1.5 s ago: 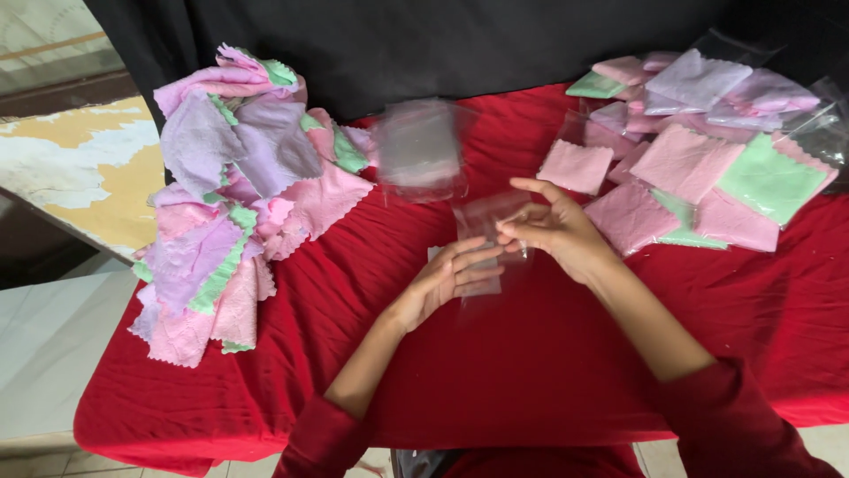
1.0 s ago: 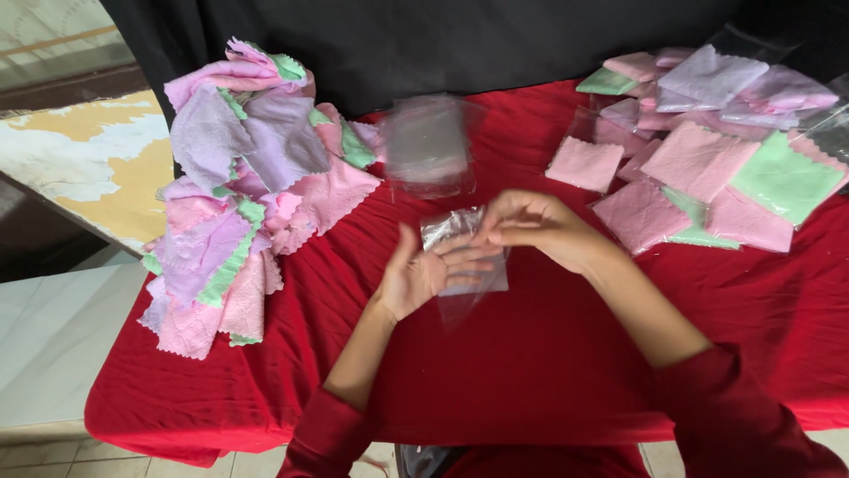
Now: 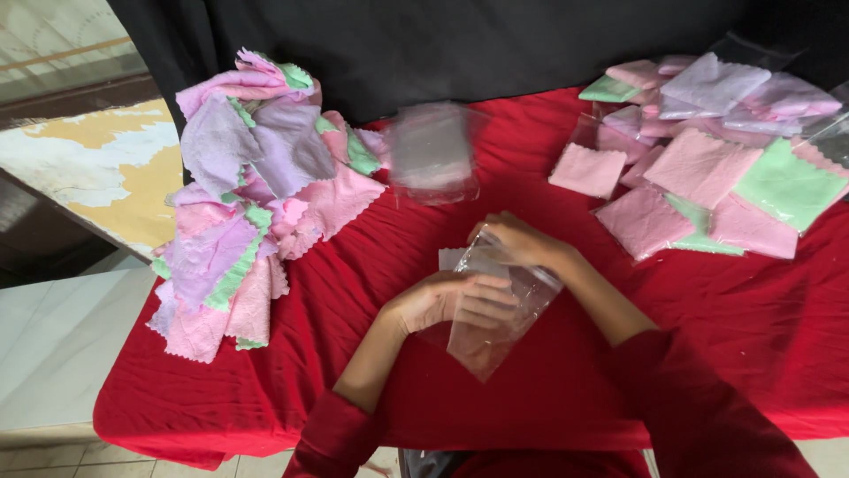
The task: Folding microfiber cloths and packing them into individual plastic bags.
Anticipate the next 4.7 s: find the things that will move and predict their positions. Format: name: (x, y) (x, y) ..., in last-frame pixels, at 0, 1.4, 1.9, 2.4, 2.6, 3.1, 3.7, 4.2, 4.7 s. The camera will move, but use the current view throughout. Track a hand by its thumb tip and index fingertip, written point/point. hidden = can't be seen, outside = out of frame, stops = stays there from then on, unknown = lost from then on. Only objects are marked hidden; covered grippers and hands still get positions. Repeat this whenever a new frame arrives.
clear plastic bag: (496, 308) (484, 285) (488, 289) (492, 289) (493, 291) (489, 303) (482, 285) (483, 266) (484, 252)
folded lavender and green cloth: (471, 268) (486, 209) (510, 232) (523, 242) (523, 250) (523, 269) (503, 247) (493, 244) (487, 250)
left hand: (478, 279)/(510, 287) (475, 258)/(490, 243) (470, 258)/(486, 242) (465, 246)/(487, 235) (462, 247)/(477, 239) (488, 277)/(495, 255) (486, 261)/(492, 239) (488, 242)/(493, 225) (482, 227)/(488, 201)
right hand: (476, 254)/(472, 240) (494, 216)/(505, 161) (510, 242)/(512, 197) (509, 234)/(511, 197) (507, 246)/(507, 206) (494, 264)/(482, 216) (493, 241)/(485, 198) (496, 236)/(503, 216) (503, 230)/(512, 226)

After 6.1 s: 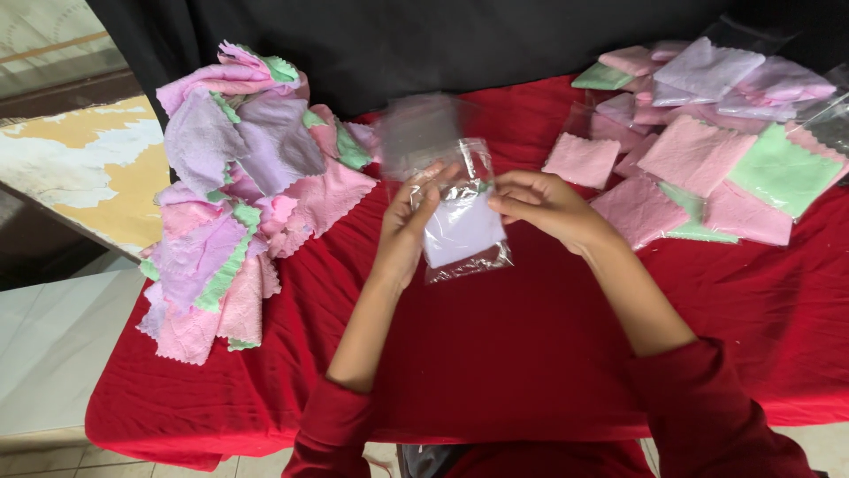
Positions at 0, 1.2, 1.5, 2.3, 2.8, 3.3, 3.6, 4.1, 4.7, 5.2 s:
clear plastic bag: (460, 215) (471, 205) (439, 193) (450, 205) (444, 192) (450, 200) (471, 213) (473, 220) (475, 244) (477, 239)
folded lavender and green cloth: (463, 228) (473, 229) (453, 220) (460, 225) (460, 216) (459, 223) (475, 235) (475, 245) (476, 252) (483, 250)
left hand: (434, 188)/(437, 162) (448, 198)/(448, 200) (420, 194)/(426, 193) (424, 203)/(423, 205) (428, 202)/(435, 201) (426, 204)/(428, 203) (441, 214)/(443, 219) (448, 213)/(446, 216) (501, 260)/(467, 214) (483, 233)/(462, 212)
right hand: (492, 207)/(484, 188) (491, 191)/(490, 184) (488, 222)/(485, 211) (478, 223)/(480, 216) (489, 229)/(487, 207) (493, 221)/(490, 189) (490, 206)/(489, 199) (489, 204)/(491, 206) (468, 247)/(471, 208) (480, 228)/(476, 208)

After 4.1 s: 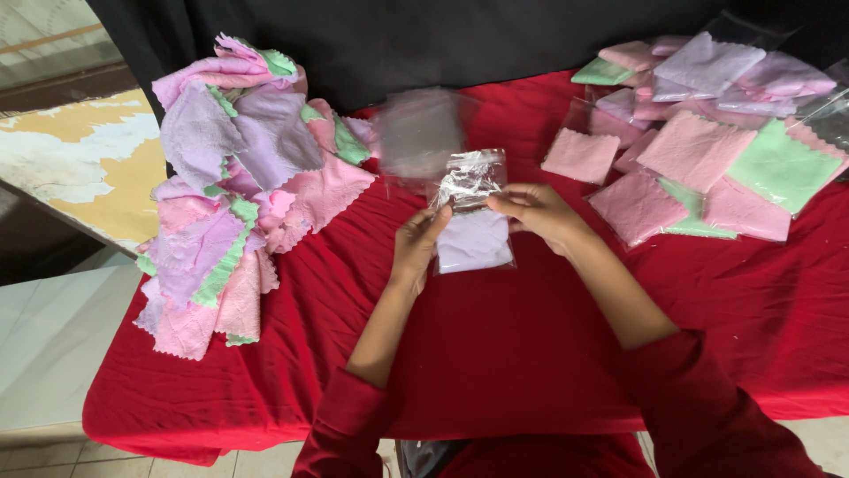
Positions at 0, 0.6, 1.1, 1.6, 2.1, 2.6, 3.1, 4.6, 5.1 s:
clear plastic bag: (472, 215) (474, 240) (476, 235) (471, 221) (590, 103) (579, 114) stops
folded lavender and green cloth: (474, 240) (475, 248) (482, 246) (476, 238) (586, 115) (577, 119) stops
pink and lilac cloth: (192, 254) (192, 254) (192, 254) (192, 254) (192, 254) (192, 254) (191, 258) (386, 252) (442, 167)
left hand: (447, 209)/(445, 212) (500, 256)/(466, 210) (482, 229)/(461, 208) (433, 226)/(428, 214) (435, 227)/(433, 214) (300, 226)/(276, 221) (242, 242)/(231, 243) (385, 169)/(357, 174) (349, 155)/(334, 151)
right hand: (488, 200)/(490, 201) (467, 242)/(470, 204) (479, 224)/(475, 204) (490, 219)/(499, 183) (620, 102)/(637, 83) (472, 237)/(469, 231) (474, 239)/(467, 232) (434, 253)/(440, 246) (542, 154)/(543, 139)

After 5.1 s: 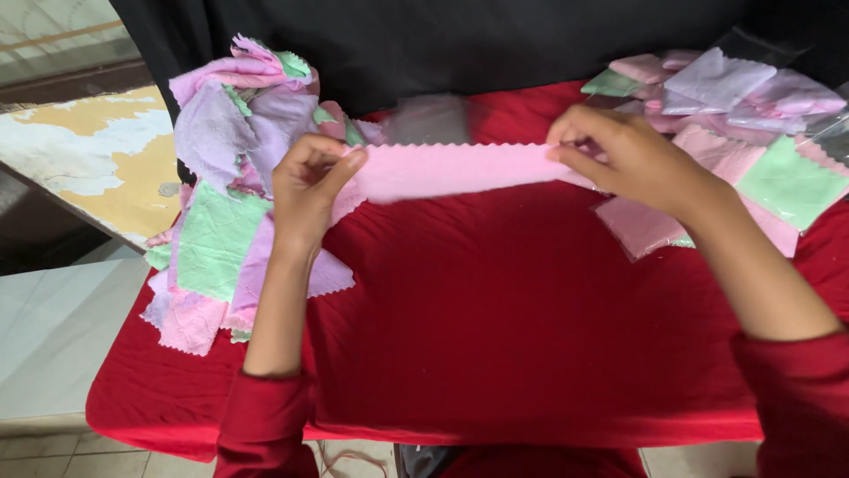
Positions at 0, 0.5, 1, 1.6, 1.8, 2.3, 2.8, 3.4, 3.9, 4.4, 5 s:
pink and lilac cloth: (455, 170) (474, 276) (478, 276) (477, 279) (477, 279) (478, 277) (497, 274) (504, 273) (502, 274) (468, 273) (463, 278)
left hand: (362, 155)/(348, 151) (394, 334)/(384, 327) (469, 286)/(445, 248) (420, 290)/(393, 258) (391, 315)/(373, 284) (437, 296)/(429, 300) (429, 259)/(432, 254) (473, 287)/(449, 243) (483, 303)/(455, 242) (429, 237)/(439, 245) (437, 275)/(441, 234)
right hand: (554, 160)/(555, 146) (540, 324)/(534, 310) (462, 290)/(458, 251) (525, 262)/(536, 224) (555, 262)/(563, 227) (517, 257)/(500, 253) (458, 285)/(458, 253) (480, 290)/(472, 262) (569, 302)/(580, 292) (445, 310)/(439, 310) (438, 277)/(432, 256)

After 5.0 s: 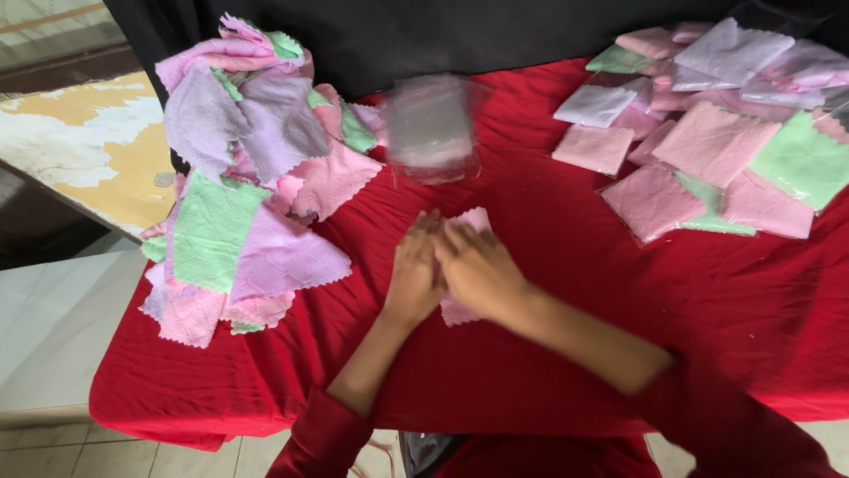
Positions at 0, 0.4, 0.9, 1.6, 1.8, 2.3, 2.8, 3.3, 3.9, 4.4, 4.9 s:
left hand: (440, 264)/(444, 221) (465, 284)/(445, 237) (474, 319)/(445, 241) (455, 312)/(454, 314) (456, 313)/(456, 313) (446, 242)/(442, 264) (439, 247)/(431, 251) (482, 271)/(467, 230) (459, 269)/(424, 232) (424, 172)/(427, 141) (461, 168)/(469, 166)
right hand: (441, 265)/(435, 243) (451, 271)/(449, 226) (500, 327)/(481, 258) (503, 326)/(476, 281) (497, 312)/(487, 297) (476, 243)/(478, 243) (467, 253)/(463, 237) (454, 279)/(445, 238) (472, 285)/(482, 226) (492, 254)/(490, 211) (556, 161)/(523, 185)

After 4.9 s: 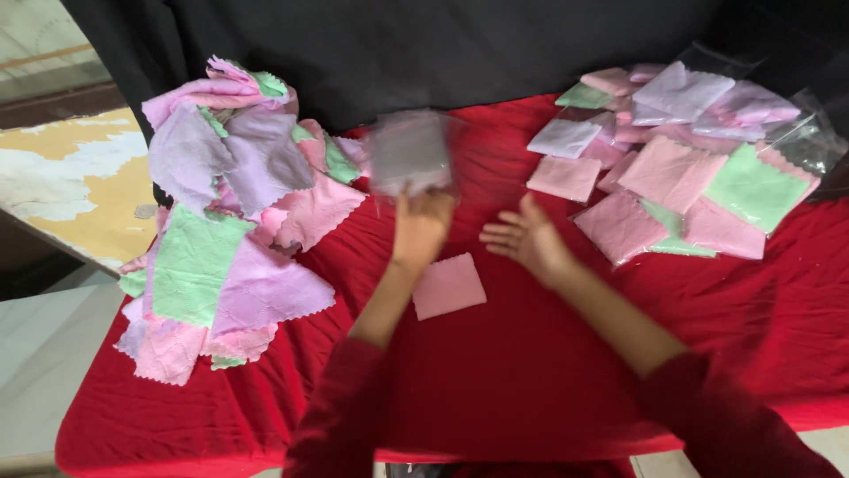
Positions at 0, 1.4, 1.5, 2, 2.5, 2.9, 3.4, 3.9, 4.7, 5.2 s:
pink and lilac cloth: (447, 285) (443, 289) (444, 288) (484, 261) (481, 189) (469, 209) (475, 224) (482, 244) (486, 263) (476, 268)
clear plastic bag: (411, 162) (385, 243) (390, 245) (452, 287) (470, 279) (469, 284) (463, 291) (459, 301) (463, 314) (463, 318)
left hand: (439, 201)/(447, 199) (352, 224)/(353, 211) (357, 223)/(362, 209) (443, 260)/(459, 259) (460, 269)/(466, 261) (458, 263)/(468, 256) (443, 252)/(459, 248) (449, 257)/(460, 253) (464, 275)/(469, 267) (460, 284)/(468, 269)
right hand: (528, 193)/(499, 216) (448, 268)/(442, 259) (447, 285)/(442, 266) (475, 260)/(478, 228) (486, 196)/(505, 170) (472, 210)/(488, 190) (481, 226)/(493, 202) (488, 246)/(488, 211) (465, 276)/(466, 224) (471, 272)/(459, 243)

